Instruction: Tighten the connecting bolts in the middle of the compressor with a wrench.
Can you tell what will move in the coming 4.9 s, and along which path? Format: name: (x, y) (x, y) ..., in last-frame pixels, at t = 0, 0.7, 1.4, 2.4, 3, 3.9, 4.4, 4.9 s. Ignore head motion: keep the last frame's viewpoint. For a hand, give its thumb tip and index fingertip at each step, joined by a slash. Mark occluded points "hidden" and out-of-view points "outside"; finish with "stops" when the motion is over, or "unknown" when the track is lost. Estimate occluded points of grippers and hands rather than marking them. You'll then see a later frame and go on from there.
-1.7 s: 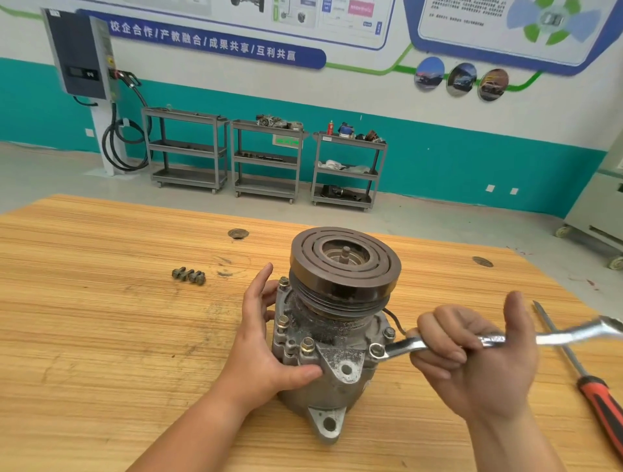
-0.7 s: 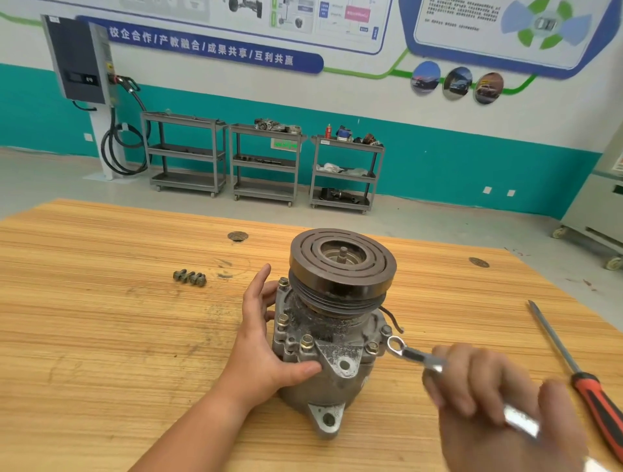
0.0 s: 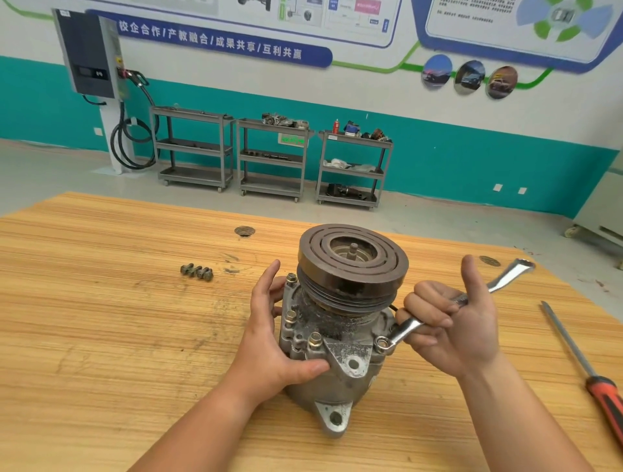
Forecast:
silver offset ring wrench: (460, 302) (449, 443) (458, 307) (504, 336) (450, 301) (545, 370) (459, 305) (415, 442)
right hand: (445, 250)/(436, 300) (367, 398)/(385, 442) (436, 254)/(435, 303) (512, 282)/(481, 339) (440, 247)/(437, 299) (573, 292)/(533, 356) (465, 250)/(451, 307) (325, 432)/(378, 443)

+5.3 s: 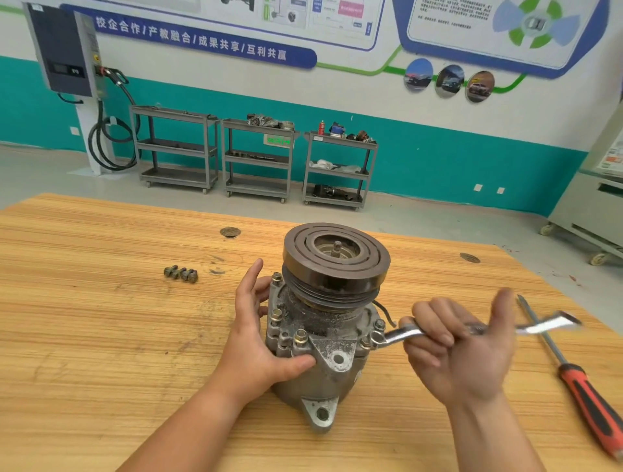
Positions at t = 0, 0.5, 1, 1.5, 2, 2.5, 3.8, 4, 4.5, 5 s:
silver offset ring wrench: (477, 329) (434, 295) (452, 406) (504, 347) (435, 284) (441, 376) (488, 380) (485, 406) (477, 325) (496, 367)
left hand: (319, 362)/(267, 258) (321, 363)/(265, 257) (320, 365)/(266, 258) (318, 363)/(265, 257) (318, 367)/(269, 257) (320, 365)/(267, 257) (321, 367)/(273, 262) (319, 364)/(271, 262) (327, 373)/(266, 268) (327, 372)/(261, 270)
right hand: (492, 276)/(456, 330) (402, 261)/(414, 295) (464, 364)/(420, 400) (540, 298)/(487, 347) (439, 242)/(431, 287) (384, 381)/(396, 387) (457, 314)/(451, 361) (478, 341)/(439, 377) (497, 281)/(464, 327) (491, 303)/(456, 355)

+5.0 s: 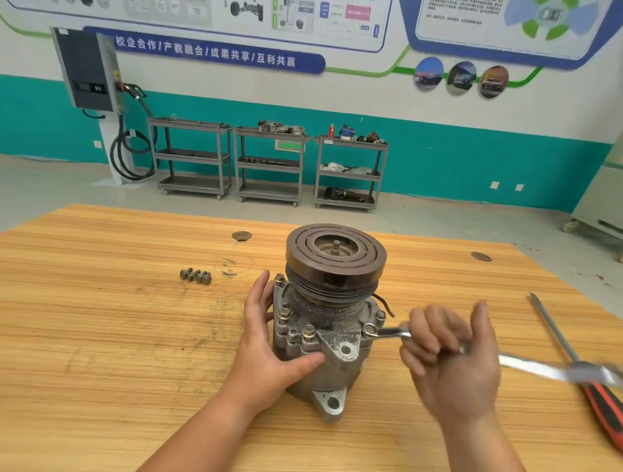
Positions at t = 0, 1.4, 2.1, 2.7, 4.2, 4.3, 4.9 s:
silver offset ring wrench: (484, 356) (468, 306) (472, 288) (435, 262) (431, 267) (430, 264) (457, 369)
left hand: (328, 364)/(266, 270) (403, 436)/(326, 323) (279, 279)/(298, 264) (295, 275)/(301, 273) (286, 300)/(292, 280) (286, 306)/(292, 279) (285, 310)/(294, 283)
right hand: (477, 295)/(449, 347) (480, 260)/(453, 311) (487, 247)/(463, 291) (420, 222)/(417, 260) (432, 227)/(427, 271) (430, 224)/(427, 268) (438, 307)/(413, 343)

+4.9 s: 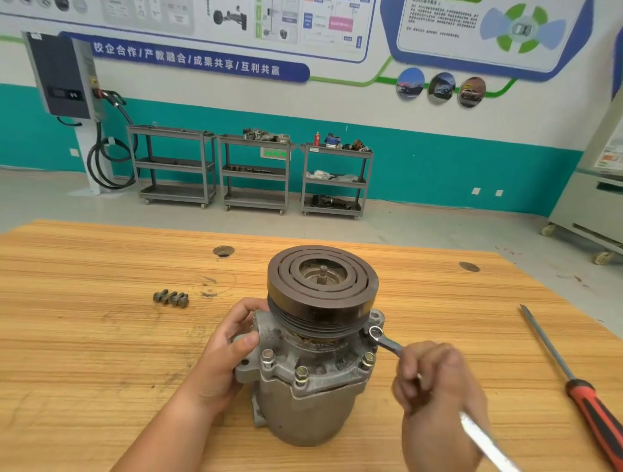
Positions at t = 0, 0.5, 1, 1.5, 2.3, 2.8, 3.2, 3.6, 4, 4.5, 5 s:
silver offset ring wrench: (460, 417) (482, 328) (431, 295) (450, 411) (434, 297) (417, 431) (452, 306) (434, 298) (427, 431) (464, 311) (439, 298)
left hand: (266, 347)/(277, 310) (278, 366)/(273, 306) (278, 367)/(270, 313) (285, 380)/(274, 308) (287, 363)/(281, 299) (290, 369)/(277, 302) (281, 368)/(275, 306) (282, 365)/(274, 304) (290, 361)/(275, 304) (282, 369)/(273, 305) (287, 359)/(275, 304)
right hand: (436, 342)/(409, 384) (492, 274)/(456, 331) (428, 248)/(427, 298) (419, 364)/(416, 403) (433, 252)/(430, 303) (368, 394)/(382, 414) (456, 254)/(439, 312) (412, 260)/(427, 300) (377, 396)/(392, 419) (469, 265)/(459, 314) (420, 255)/(427, 300)

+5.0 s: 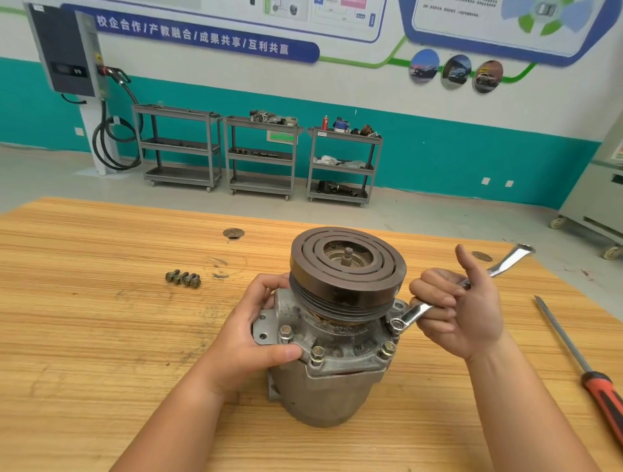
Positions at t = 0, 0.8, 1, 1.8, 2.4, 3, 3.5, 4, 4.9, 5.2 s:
silver offset ring wrench: (464, 285) (524, 318) (467, 285) (416, 420) (460, 280) (424, 422) (480, 301) (523, 374) (471, 292) (482, 302)
left hand: (309, 342)/(292, 286) (306, 353)/(294, 287) (306, 352)/(297, 290) (301, 352)/(296, 291) (306, 354)/(296, 290) (298, 351)/(293, 288) stops
right hand: (446, 241)/(451, 287) (539, 267)/(507, 320) (474, 238)/(458, 290) (358, 376)/(384, 390) (467, 233)/(451, 285) (354, 384)/(393, 396) (501, 254)/(472, 308) (542, 305)/(481, 354) (471, 244)/(451, 296) (470, 249)/(457, 306)

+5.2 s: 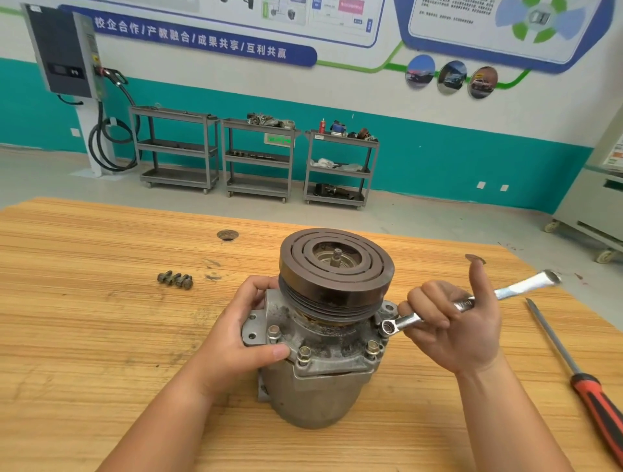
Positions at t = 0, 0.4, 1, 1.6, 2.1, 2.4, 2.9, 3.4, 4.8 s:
silver offset ring wrench: (469, 303) (502, 331) (528, 399) (466, 298) (473, 305) (470, 300) (496, 348) (453, 420) (448, 288)
right hand: (458, 251)/(445, 307) (501, 277)/(458, 330) (532, 355)/(491, 389) (461, 251)/(445, 304) (472, 255)/(450, 310) (472, 252)/(451, 309) (487, 292)/(460, 344) (372, 403)/(396, 382) (454, 239)/(447, 288)

